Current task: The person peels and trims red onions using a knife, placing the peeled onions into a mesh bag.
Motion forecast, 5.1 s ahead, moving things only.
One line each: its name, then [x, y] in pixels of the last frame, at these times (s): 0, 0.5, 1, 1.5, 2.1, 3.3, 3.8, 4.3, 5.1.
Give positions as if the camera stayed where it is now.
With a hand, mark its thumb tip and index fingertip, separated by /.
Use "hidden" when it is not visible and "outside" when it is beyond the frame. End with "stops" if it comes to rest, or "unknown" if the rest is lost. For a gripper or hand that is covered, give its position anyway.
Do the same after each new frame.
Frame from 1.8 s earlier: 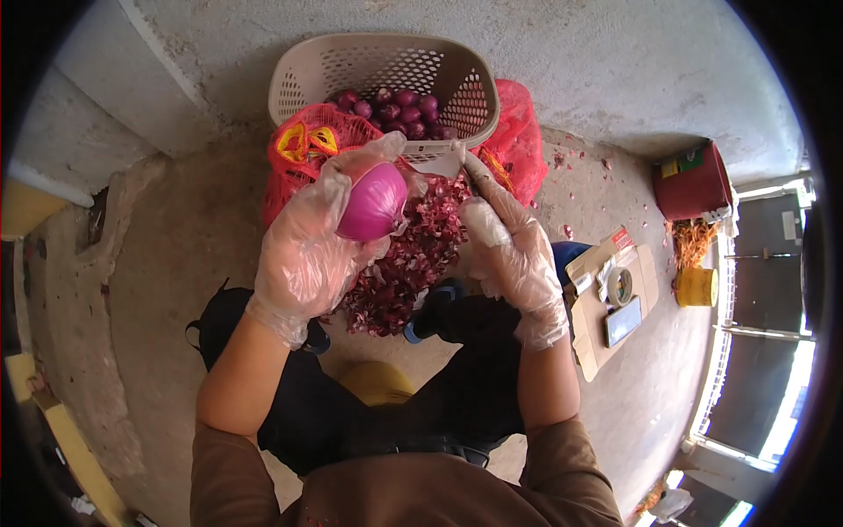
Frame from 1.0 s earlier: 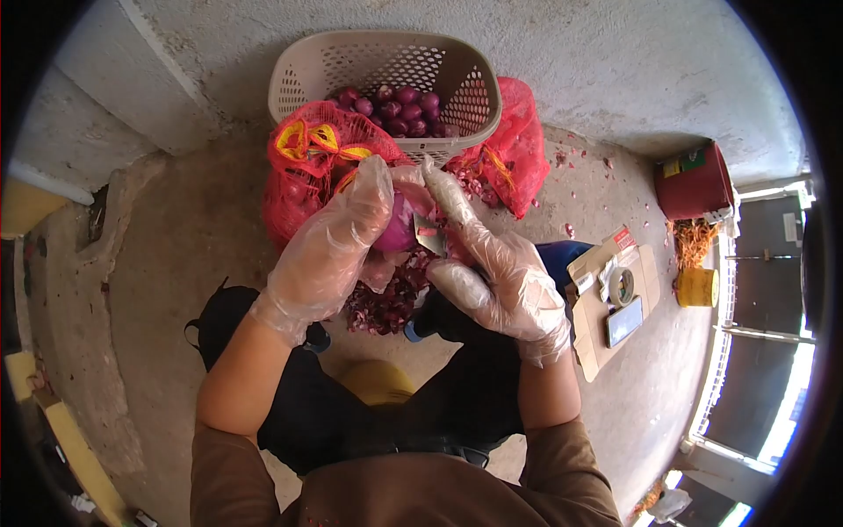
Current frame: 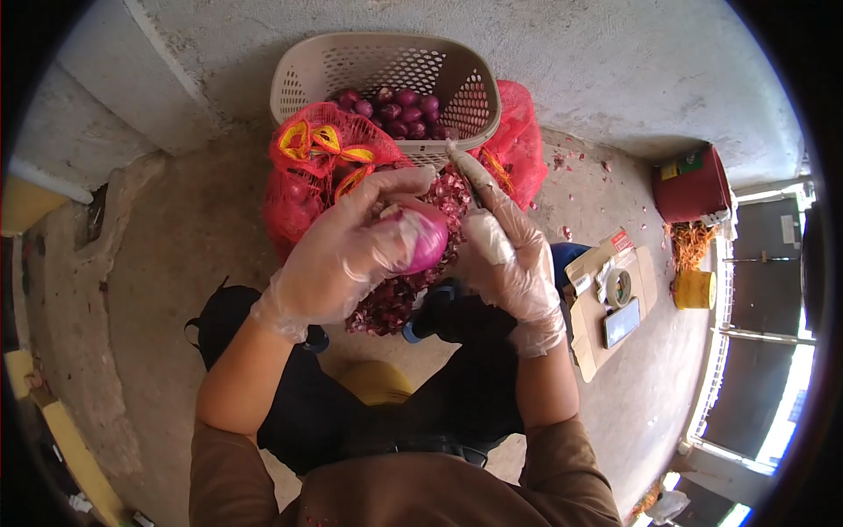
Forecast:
red onion: [410, 237] [405, 234] [402, 236] [397, 229] [396, 219] [401, 239] [366, 187] [395, 120] hidden
small knife: [472, 195] [450, 237] [466, 215] [476, 237] [455, 211] [461, 212] [451, 222] [452, 219] [441, 224]
red mesh onion bag with yellow drawstring: [316, 171] [316, 171] [316, 171] [316, 171] [316, 171] [316, 171] [316, 171] [316, 171] [335, 184]
left hand: [412, 232]/[421, 179] [428, 245]/[423, 186] [422, 256]/[427, 181] [396, 228]/[408, 167] [384, 210]/[399, 171] [399, 218]/[423, 185] [350, 160]/[379, 149] [398, 98]/[401, 88] [329, 226]/[335, 212]
right hand: [467, 222]/[459, 163] [452, 264]/[438, 192] [462, 231]/[447, 173] [461, 260]/[450, 193] [451, 233]/[438, 189] [460, 241]/[453, 198] [451, 240]/[466, 204] [460, 241]/[464, 207] [456, 251]/[458, 196]

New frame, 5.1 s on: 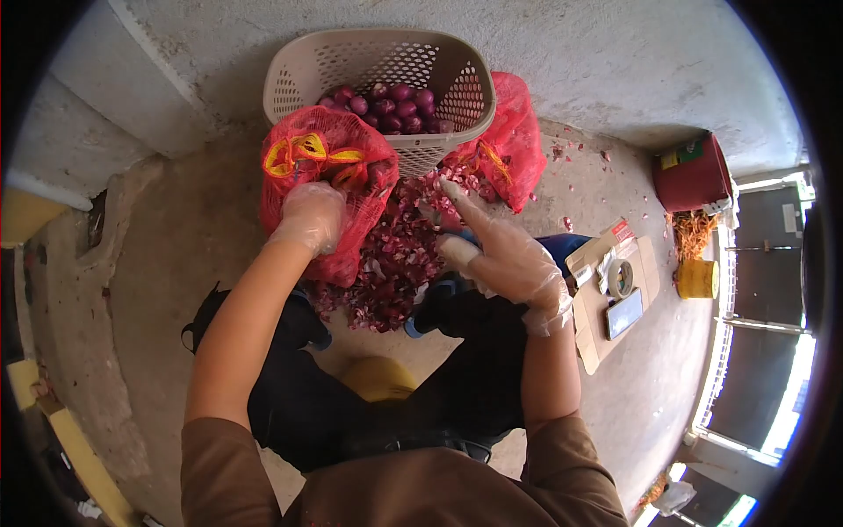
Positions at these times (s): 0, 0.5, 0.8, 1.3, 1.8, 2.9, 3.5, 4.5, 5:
red onion: hidden hidden hidden [314, 159] [401, 194] [379, 210] [387, 200] [372, 204] [370, 214]
small knife: [436, 217] [437, 213] [435, 214] [431, 198] [434, 209] [406, 204] [420, 199] [430, 214] [409, 219]
red mesh onion bag with yellow drawstring: [329, 180] [327, 179] [328, 180] [288, 171] stops
left hand: [325, 223]/[331, 208] [291, 218]/[310, 199] [294, 209]/[310, 194] [304, 157]/[330, 115] [376, 166]/[423, 148] [374, 194]/[368, 159] [365, 174]/[397, 153] [352, 174]/[388, 147] [371, 210]/[380, 157]
right hand: [452, 244]/[453, 188] [451, 246]/[449, 189] [449, 248]/[447, 188] [435, 229]/[447, 157] [435, 227]/[450, 145] [400, 233]/[400, 173] [418, 222]/[414, 163] [435, 228]/[420, 168] [403, 253]/[394, 199]

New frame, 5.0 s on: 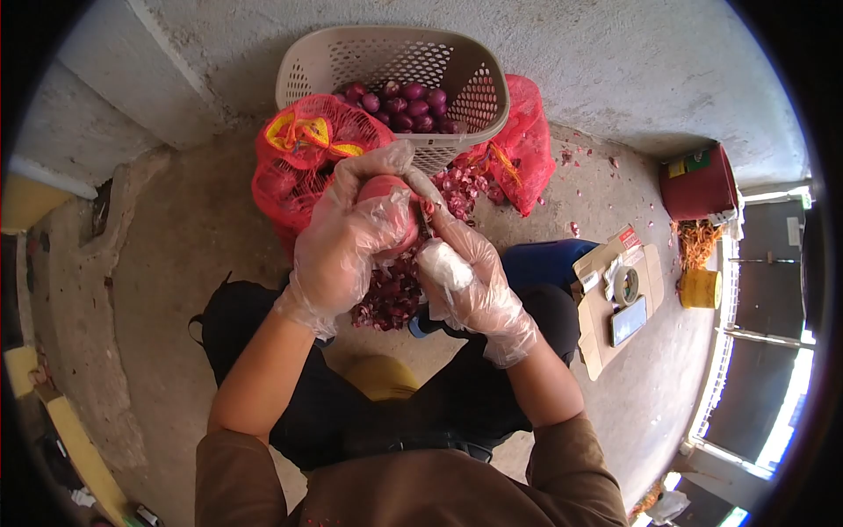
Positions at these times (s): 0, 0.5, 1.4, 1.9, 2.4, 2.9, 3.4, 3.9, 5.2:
red onion: [387, 213] [393, 209] [396, 210] [402, 224] [395, 212] [393, 210] [396, 216] [397, 198] [387, 197]
small knife: [425, 220] [428, 210] [434, 213] [442, 212] [430, 213] [418, 205] [438, 210] [459, 217] [449, 200]
left hand: [390, 209]/[399, 156] [377, 172]/[410, 155] [415, 230]/[393, 162] [429, 244]/[407, 178] [407, 221]/[398, 159] [380, 164]/[403, 170] [375, 178]/[409, 180] [375, 165]/[397, 143] [359, 152]/[406, 142]
right hand: [420, 254]/[410, 199] [430, 236]/[414, 181] [446, 220]/[410, 207] [459, 233]/[416, 206] [426, 236]/[419, 183] [415, 228]/[419, 171] [436, 219]/[434, 157] [453, 235]/[458, 145] [453, 219]/[473, 151]

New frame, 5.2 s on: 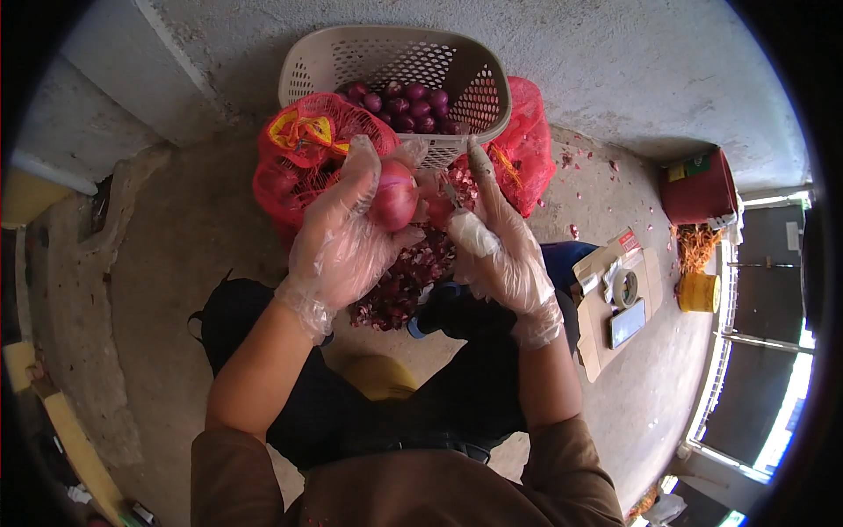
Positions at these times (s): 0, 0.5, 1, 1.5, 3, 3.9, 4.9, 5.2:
red onion: [390, 196] [394, 204] [396, 212] [396, 215] [400, 218] [398, 206] stops
small knife: [452, 200] [437, 231] [430, 229] [431, 232] [436, 239] [472, 237] [452, 239] [446, 236]
left hand: [363, 150]/[410, 141] [361, 162]/[409, 154] [371, 180]/[411, 159] [376, 185]/[415, 164] [360, 173]/[412, 170] [388, 205]/[409, 159] [415, 241]/[422, 157] [416, 240]/[423, 158]
right hand: [455, 219]/[475, 152] [435, 265]/[444, 167] [437, 267]/[434, 184] [434, 269]/[431, 187] [435, 274]/[435, 190] [461, 250]/[466, 152] [451, 262]/[453, 170] [448, 269]/[440, 180]

